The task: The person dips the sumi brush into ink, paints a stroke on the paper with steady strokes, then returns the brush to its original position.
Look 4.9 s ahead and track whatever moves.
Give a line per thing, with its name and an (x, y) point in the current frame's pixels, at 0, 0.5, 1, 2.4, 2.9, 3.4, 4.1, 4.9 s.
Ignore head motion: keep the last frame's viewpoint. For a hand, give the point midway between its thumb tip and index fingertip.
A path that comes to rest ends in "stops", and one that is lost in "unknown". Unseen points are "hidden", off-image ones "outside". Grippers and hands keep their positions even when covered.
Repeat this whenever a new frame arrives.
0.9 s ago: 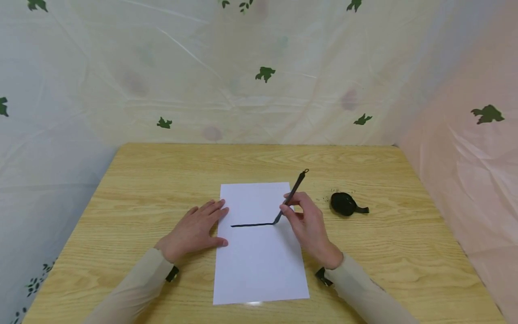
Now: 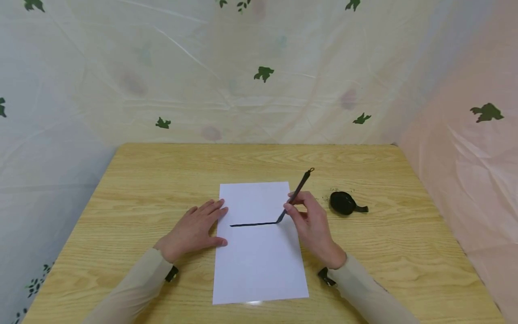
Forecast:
black sumi brush: (295, 194) (297, 195) (300, 194) (305, 194) (315, 196) (332, 198) (371, 202) (406, 211)
right hand: (287, 202) (290, 201) (293, 202) (296, 202) (304, 201) (320, 201) (352, 203) (386, 204)

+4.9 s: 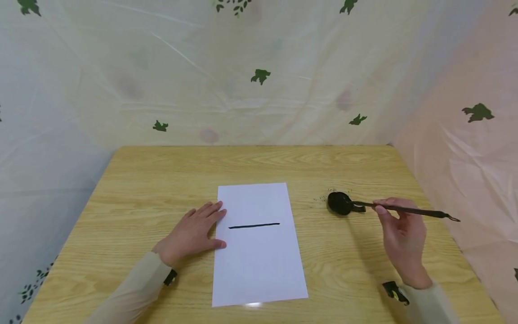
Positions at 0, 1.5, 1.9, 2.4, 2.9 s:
black sumi brush: (402, 210) (359, 231) (355, 231) (358, 231) (360, 231)
right hand: (382, 203) (362, 230) stops

